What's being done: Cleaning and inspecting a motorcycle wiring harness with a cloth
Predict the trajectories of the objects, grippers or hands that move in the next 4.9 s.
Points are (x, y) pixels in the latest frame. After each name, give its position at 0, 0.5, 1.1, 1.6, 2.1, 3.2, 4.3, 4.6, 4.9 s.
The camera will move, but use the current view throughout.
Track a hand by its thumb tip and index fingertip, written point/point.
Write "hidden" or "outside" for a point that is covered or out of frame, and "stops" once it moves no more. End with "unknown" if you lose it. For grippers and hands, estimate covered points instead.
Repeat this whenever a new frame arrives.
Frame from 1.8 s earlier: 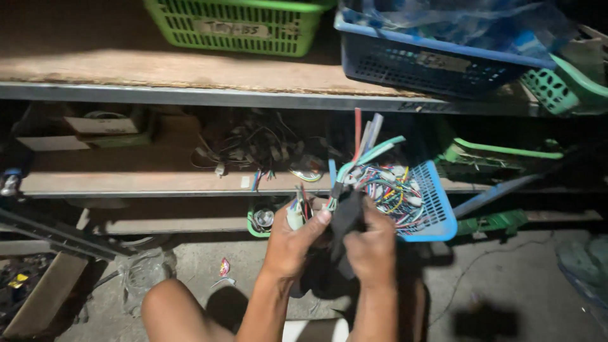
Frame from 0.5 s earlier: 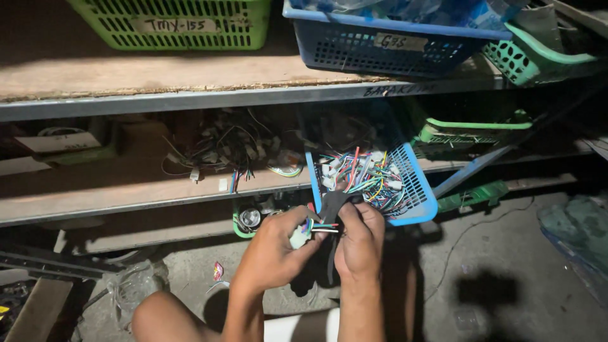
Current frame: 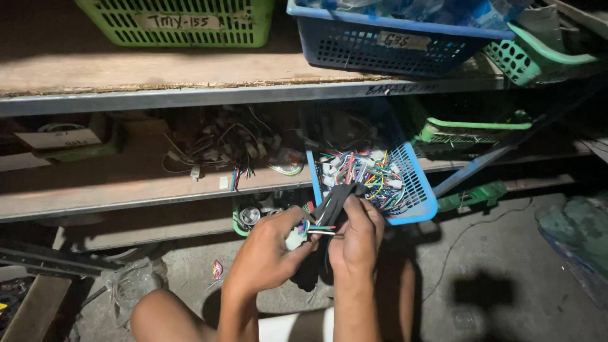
dark cleaning cloth: (328, 228) (345, 224) (340, 227) (382, 228) (384, 213) (305, 234) (322, 235) (321, 243) (309, 246)
connector with red, green and grey wires: (342, 190) (297, 191) (346, 212) (345, 205) hidden hidden hidden hidden hidden
connector with blue, red and white wires: (320, 230) (257, 235) (336, 250) (322, 231) (306, 166) (308, 158) (250, 177) (285, 173) (297, 183)
multicolored harness with two white connectors: (296, 237) (238, 242) (313, 250) (302, 235) (297, 188) (256, 206) (246, 206) (268, 215) (287, 220)
left hand: (310, 246)/(312, 229) (265, 249)/(269, 238) (305, 260)/(305, 241) (305, 251)/(300, 234) (312, 192)/(321, 162) (282, 202)/(286, 187) (282, 204)/(281, 185) (302, 220)/(298, 204) (299, 238)/(295, 211)
right hand: (349, 200)/(344, 196) (398, 190)/(389, 179) (370, 201)/(358, 187) (459, 210)/(435, 199) (406, 196)/(398, 180) (312, 208)/(308, 201) (343, 208)/(343, 195) (335, 206)/(332, 192) (313, 217)/(307, 206)

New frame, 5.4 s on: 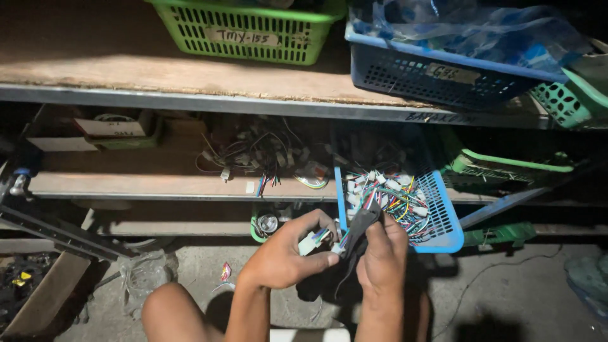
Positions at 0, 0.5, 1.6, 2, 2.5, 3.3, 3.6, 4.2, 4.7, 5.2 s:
dark cleaning cloth: (347, 256) (371, 260) (325, 286) (330, 282) (329, 279) (324, 276) (324, 275) (336, 252) (326, 251) (323, 276)
connector with blue, red and white wires: (359, 217) (397, 202) hidden hidden hidden hidden hidden hidden hidden hidden
multicolored harness with two white connectors: (313, 241) (300, 220) (321, 249) (315, 252) (315, 251) (303, 247) (304, 250) (307, 210) (308, 214) (315, 228)
left hand: (329, 262)/(332, 240) (288, 204)/(310, 191) (327, 232)/(333, 209) (327, 230)/(334, 217) (330, 240)/(339, 217) (315, 223)/(317, 207) (296, 214)/(297, 201) (279, 221)/(283, 210) (305, 230)/(307, 211) (312, 244)/(322, 215)
right hand: (369, 222)/(361, 215) (429, 218)/(419, 219) (342, 239)/(329, 236) (339, 244)/(329, 235) (336, 242)/(331, 232) (330, 241)/(325, 238) (341, 237)/(335, 229) (383, 221)/(355, 200) (343, 237)/(335, 215) (330, 243)/(327, 234)

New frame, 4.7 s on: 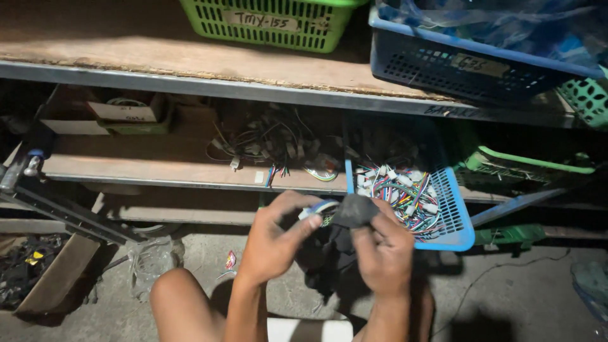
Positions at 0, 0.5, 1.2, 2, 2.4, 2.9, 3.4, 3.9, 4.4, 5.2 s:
dark cleaning cloth: (337, 245) (334, 270) (319, 263) (353, 247) (346, 243) (332, 255) (348, 256) (368, 244) (331, 231) (300, 218)
multicolored harness with two white connectors: (321, 207) (329, 222) (309, 212) (340, 216) (346, 215) (312, 160) (358, 182) (391, 185) hidden hidden
left hand: (318, 223)/(320, 204) (326, 238)/(337, 209) (299, 210)/(306, 205) (298, 216)/(297, 208) (299, 213)/(306, 199) (302, 207)/(311, 199) (334, 239)/(344, 231) (310, 220)/(306, 210) (262, 200)/(256, 194) (268, 163)/(269, 166)
right hand: (356, 232)/(349, 209) (342, 238)/(340, 229) (319, 249)/(322, 249) (387, 209)/(377, 213) (398, 210)/(386, 208) (356, 227)/(357, 202) (375, 220)/(374, 217) (417, 207)/(409, 203) (359, 194)/(355, 189) (320, 175)/(313, 168)

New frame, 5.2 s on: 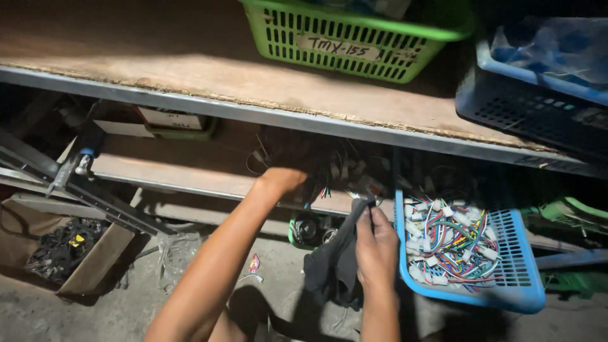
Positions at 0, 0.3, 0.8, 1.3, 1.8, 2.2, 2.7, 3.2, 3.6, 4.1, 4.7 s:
dark cleaning cloth: (337, 258) (324, 242) (319, 242) (319, 241) (309, 237) (310, 240) (310, 243) (305, 246) (309, 263) (344, 282) (398, 257)
bunch of colored wires with white connectors: (309, 160) (309, 160) (299, 153) (298, 153) (293, 150) (280, 162) (269, 177) (270, 170) (302, 202) (359, 238) (397, 266)
left hand: (299, 181)/(299, 183) (304, 180)/(306, 184) (298, 161)/(297, 151) (296, 114)/(289, 117) (302, 148)/(301, 146) (281, 160)/(279, 150) (264, 146)/(256, 146) (249, 146)/(242, 149) (276, 179)/(276, 175) (319, 215)/(322, 204) (337, 235)/(347, 230)
right hand: (363, 214)/(355, 204) (345, 185)/(347, 185) (343, 186)/(345, 196) (342, 182)/(344, 189) (315, 183)/(323, 181) (323, 182)/(324, 188) (332, 178)/(338, 179) (308, 175)/(314, 177) (331, 187)/(326, 189) (373, 216)/(362, 222) (398, 233)/(389, 234)

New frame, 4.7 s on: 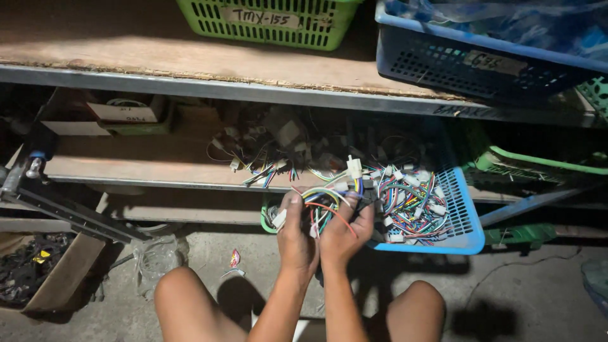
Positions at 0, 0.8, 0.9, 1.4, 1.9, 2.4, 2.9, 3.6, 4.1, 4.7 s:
dark cleaning cloth: (351, 214) (309, 249) (307, 259) (314, 263) (300, 275) (321, 271) (301, 253) (322, 281) (306, 273) (320, 283)
bunch of colored wires with white connectors: (321, 198) (291, 197) (288, 194) (276, 184) (244, 176) (275, 207) (279, 211) (270, 225) stops
left hand: (295, 200)/(304, 195) (259, 183)/(274, 190) (255, 180)/(268, 185) (254, 173)/(255, 173) (216, 177)/(222, 174) (269, 193)/(279, 192) (284, 198)/(291, 209) (251, 207)/(253, 219) (249, 197)/(253, 211) (246, 191)/(250, 198)
right hand: (350, 193)/(342, 195) (314, 203)/(312, 216) (314, 204)/(313, 219) (310, 230)/(310, 224) (316, 249)/(311, 245) (321, 216)/(316, 213) (296, 239)/(304, 237) (310, 237)/(311, 232) (304, 250)/(307, 250) (309, 246)/(309, 251)

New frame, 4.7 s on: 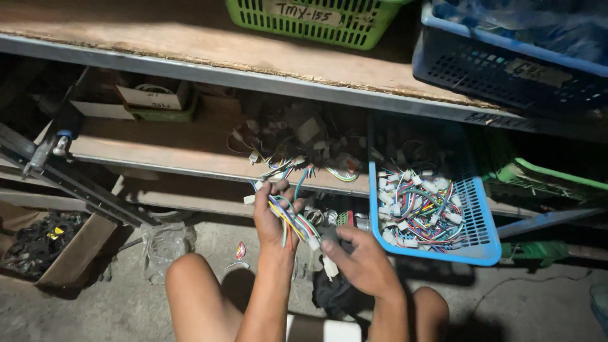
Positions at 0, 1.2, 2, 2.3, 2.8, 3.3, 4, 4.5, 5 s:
dark cleaning cloth: (334, 283) (335, 278) (321, 276) (329, 285) (330, 288) (328, 279) (352, 282) (360, 262) (371, 258)
bunch of colored wires with white connectors: (288, 217) (309, 209) (306, 208) (305, 204) (294, 204) (280, 207) (273, 210) (331, 218) (320, 216)
white connector with red, yellow and green wires: hidden hidden hidden hidden hidden (315, 233) (374, 195) (405, 193) (377, 185)
left hand: (266, 184)/(270, 191) (310, 205)/(316, 183) (308, 203)/(315, 186) (313, 192)/(316, 193) (297, 183)/(306, 214) (252, 178)/(267, 182) (258, 183)/(263, 179) (373, 239)/(372, 224) (358, 224)/(362, 214)
right hand: (326, 245)/(325, 250) (324, 239)/(329, 237) (326, 239)/(328, 238) (325, 236)/(332, 249) (320, 245)/(317, 244) (325, 252)/(331, 263) (376, 231)/(364, 226) (384, 219)/(374, 209) (415, 228)/(405, 215)

